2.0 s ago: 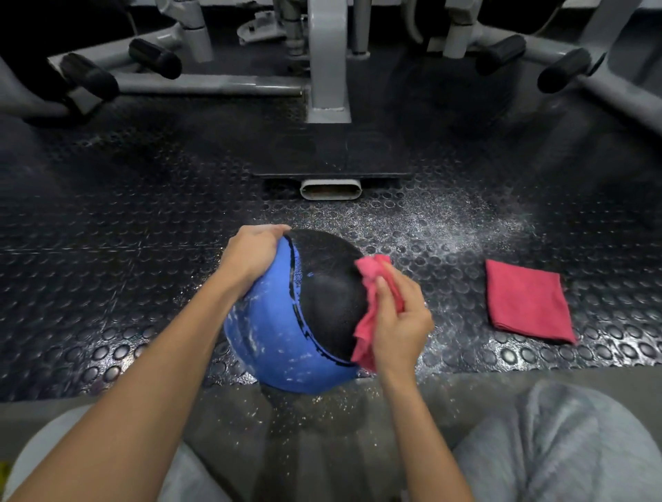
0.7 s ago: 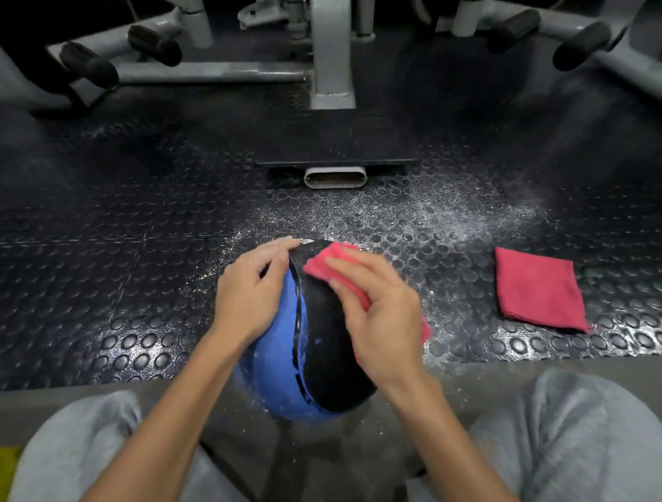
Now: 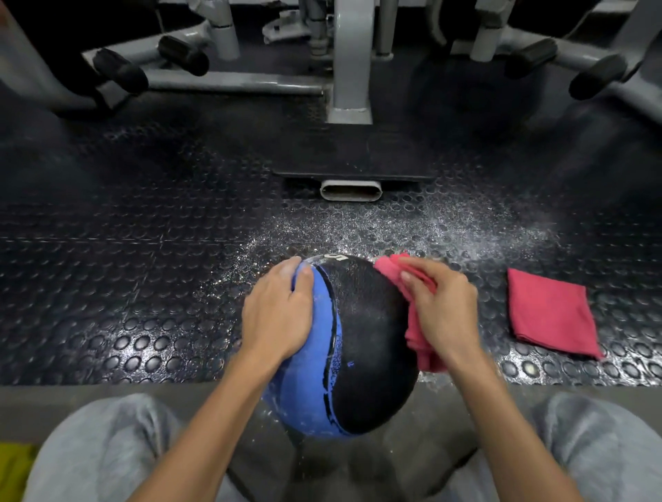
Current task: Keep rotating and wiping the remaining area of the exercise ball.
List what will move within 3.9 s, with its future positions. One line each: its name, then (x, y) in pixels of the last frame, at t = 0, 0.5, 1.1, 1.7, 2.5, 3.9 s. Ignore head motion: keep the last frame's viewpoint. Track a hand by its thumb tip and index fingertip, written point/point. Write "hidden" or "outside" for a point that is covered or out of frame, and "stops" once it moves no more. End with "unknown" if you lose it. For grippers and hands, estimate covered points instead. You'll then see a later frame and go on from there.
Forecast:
blue and black medicine ball: (336, 345) (341, 347) (344, 350) (325, 342) (322, 338) (280, 333)
crumpled pink cloth: (414, 303) (361, 278) (370, 314) (371, 343) (392, 386) (297, 285)
left hand: (305, 260)/(301, 247) (313, 259)/(315, 245) (314, 261)/(323, 247) (293, 257)/(309, 257) (291, 233)/(286, 235) (260, 252)/(282, 241)
right hand: (402, 271)/(392, 253) (342, 265)/(332, 259) (356, 301)/(341, 290) (366, 337)/(352, 316) (394, 369)/(389, 343) (298, 252)/(281, 243)

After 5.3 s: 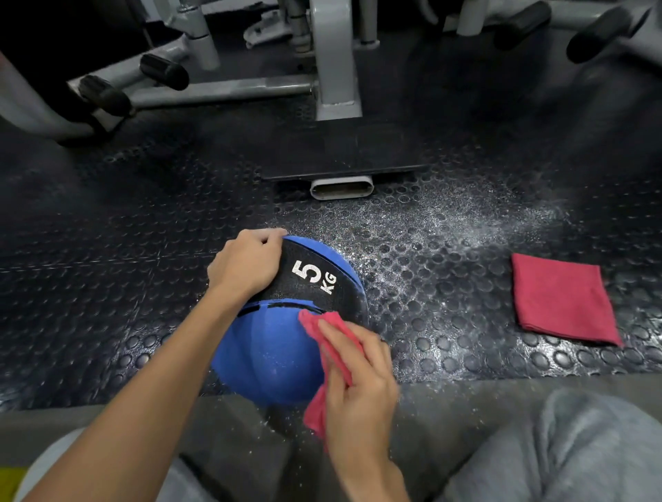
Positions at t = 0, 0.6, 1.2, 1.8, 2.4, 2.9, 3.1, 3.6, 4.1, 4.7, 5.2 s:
blue and black medicine ball: (289, 320) (288, 316) (289, 294) (281, 310) (311, 318) (333, 303) (345, 292) (341, 291) (336, 288) (332, 297) (329, 298)
crumpled pink cloth: (326, 354) (321, 330) (303, 273) (336, 284) (363, 252) (394, 247) (406, 236) (332, 294) (327, 265) (318, 300) (330, 236)
left hand: (275, 228)/(286, 223) (272, 228)/(282, 231) (249, 221)/(257, 213) (217, 262)/(226, 240) (276, 258)/(289, 236) (300, 244)/(309, 228) (314, 229)/(321, 215) (298, 228)/(313, 217) (286, 230)/(304, 215) (279, 241)/(295, 223) (273, 267)/(283, 241)
right hand: (328, 340)/(313, 313) (318, 309)/(308, 289) (298, 264)/(274, 250) (336, 250)/(329, 235) (340, 227)/(337, 212) (381, 219)/(383, 202) (395, 218)/(398, 200) (333, 310)/(319, 279) (317, 269)/(307, 249) (309, 306)/(297, 286) (326, 220)/(320, 203)

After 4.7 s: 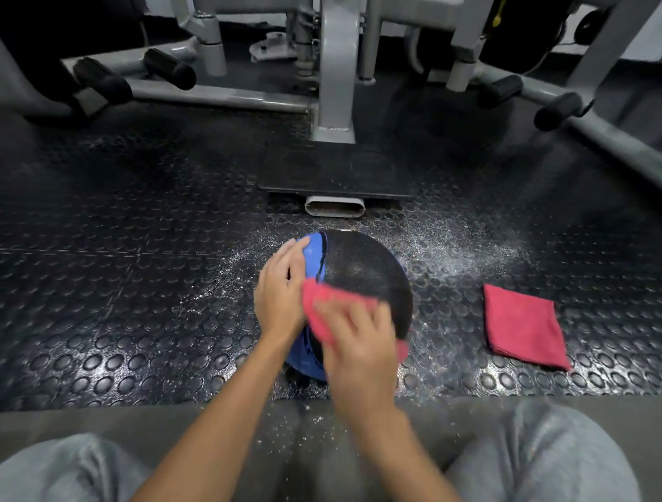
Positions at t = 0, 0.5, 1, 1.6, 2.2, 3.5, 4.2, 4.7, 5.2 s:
blue and black medicine ball: (338, 307) (339, 308) (349, 336) (365, 359) (361, 357) (270, 343) (312, 357) (250, 356) (228, 350)
crumpled pink cloth: (336, 308) (346, 249) (393, 288) (353, 292) (445, 344) (331, 289) (392, 326) (382, 297) (299, 290)
left hand: (294, 249)/(307, 234) (293, 273)/(297, 249) (287, 306)/(292, 285) (320, 312)/(313, 281) (328, 292)/(344, 277) (220, 268)/(229, 253) (328, 293)/(328, 264) (229, 304)/(225, 269) (196, 289)/(212, 263)
right hand: (327, 313)/(316, 294) (345, 234)/(340, 218) (378, 302)/(379, 272) (357, 291)/(336, 273) (452, 331)/(459, 307) (334, 280)/(330, 260) (392, 302)/(388, 288) (388, 278)/(390, 253) (292, 289)/(289, 272)

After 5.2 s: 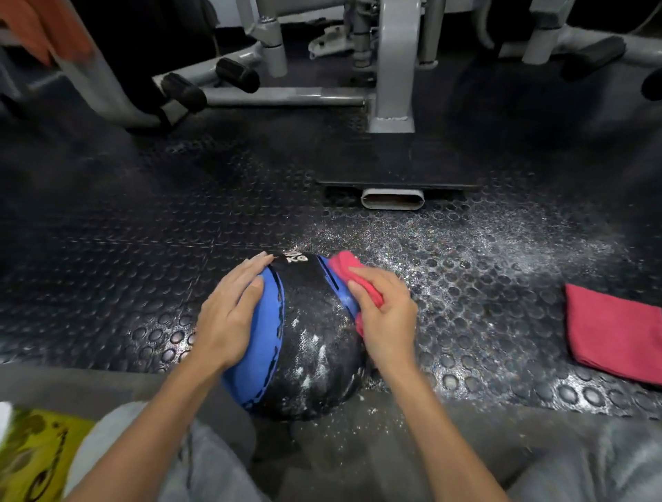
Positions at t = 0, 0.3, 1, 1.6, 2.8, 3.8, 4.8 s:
blue and black medicine ball: (289, 335) (292, 336) (304, 323) (308, 314) (304, 315) (313, 310) (319, 292)
crumpled pink cloth: (356, 282) (328, 292) (381, 296) (309, 284) (365, 277) (373, 292) (374, 254)
left hand: (261, 277)/(274, 254) (254, 276)/(273, 252) (267, 249)/(283, 233) (281, 236)/(290, 228) (264, 244)/(276, 231) (278, 236)/(284, 227) (307, 235)/(308, 214)
right hand: (349, 280)/(346, 264) (329, 295)/(320, 286) (380, 279)/(376, 267) (297, 289)/(289, 284) (361, 263)/(355, 253) (376, 288)/(372, 272) (370, 230)/(366, 221)

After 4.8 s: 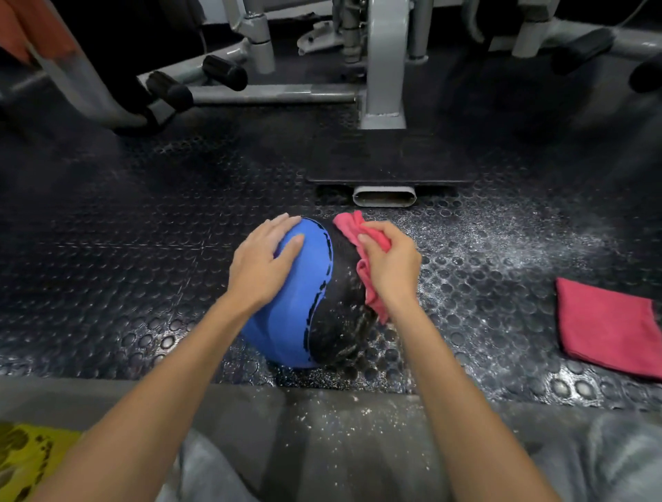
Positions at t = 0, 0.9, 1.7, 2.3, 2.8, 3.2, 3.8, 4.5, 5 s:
blue and black medicine ball: (309, 293) (304, 280) (294, 286) (290, 328) (291, 331) (286, 332) (298, 340) (298, 344) (296, 346)
crumpled pink cloth: (364, 254) (326, 287) (322, 282) (370, 333) (371, 333) (353, 319) (376, 335) (346, 310) (329, 309)
left hand: (296, 235)/(297, 214) (277, 209)/(279, 202) (257, 236)/(242, 226) (276, 244)/(260, 242) (273, 246)/(260, 241) (267, 251)/(256, 244) (278, 263)/(259, 251) (282, 275)/(273, 252) (269, 278)/(275, 253)
right hand: (360, 229)/(355, 221) (330, 288)/(320, 277) (328, 288)/(324, 270) (373, 314)/(367, 300) (378, 318)/(372, 305) (356, 311)/(348, 301) (377, 312)/(374, 305) (345, 300)/(339, 288) (325, 302)/(320, 291)

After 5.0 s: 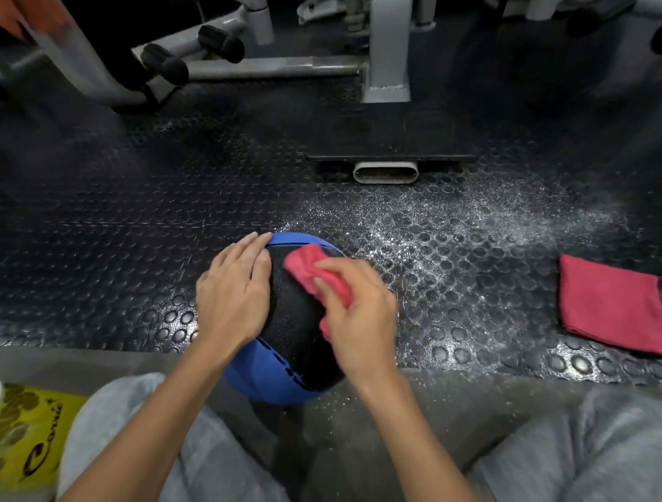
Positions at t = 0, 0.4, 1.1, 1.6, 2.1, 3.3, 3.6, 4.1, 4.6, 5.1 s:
blue and black medicine ball: (290, 318) (287, 320) (313, 324) (323, 331) (335, 328) (260, 312) (260, 310) (270, 294) (273, 279) (264, 268)
crumpled pink cloth: (320, 281) (379, 306) (362, 289) (383, 293) (411, 299) (325, 257) (260, 278) (284, 321) (313, 328) (296, 226)
left hand: (261, 250)/(269, 227) (279, 254)/(286, 229) (328, 268)/(335, 240) (358, 286)/(352, 271) (365, 273)/(366, 254) (223, 241)/(228, 226) (227, 237)/(235, 222) (241, 213)/(249, 210) (253, 195)/(254, 204) (232, 196)/(233, 212)
right hand: (316, 274)/(311, 263) (378, 281)/(372, 272) (361, 285)/(356, 271) (383, 292)/(379, 278) (410, 285)/(407, 277) (315, 234)/(304, 230) (265, 278)/(250, 270) (271, 327)/(258, 322) (319, 340)/(307, 322) (302, 215)/(298, 208)

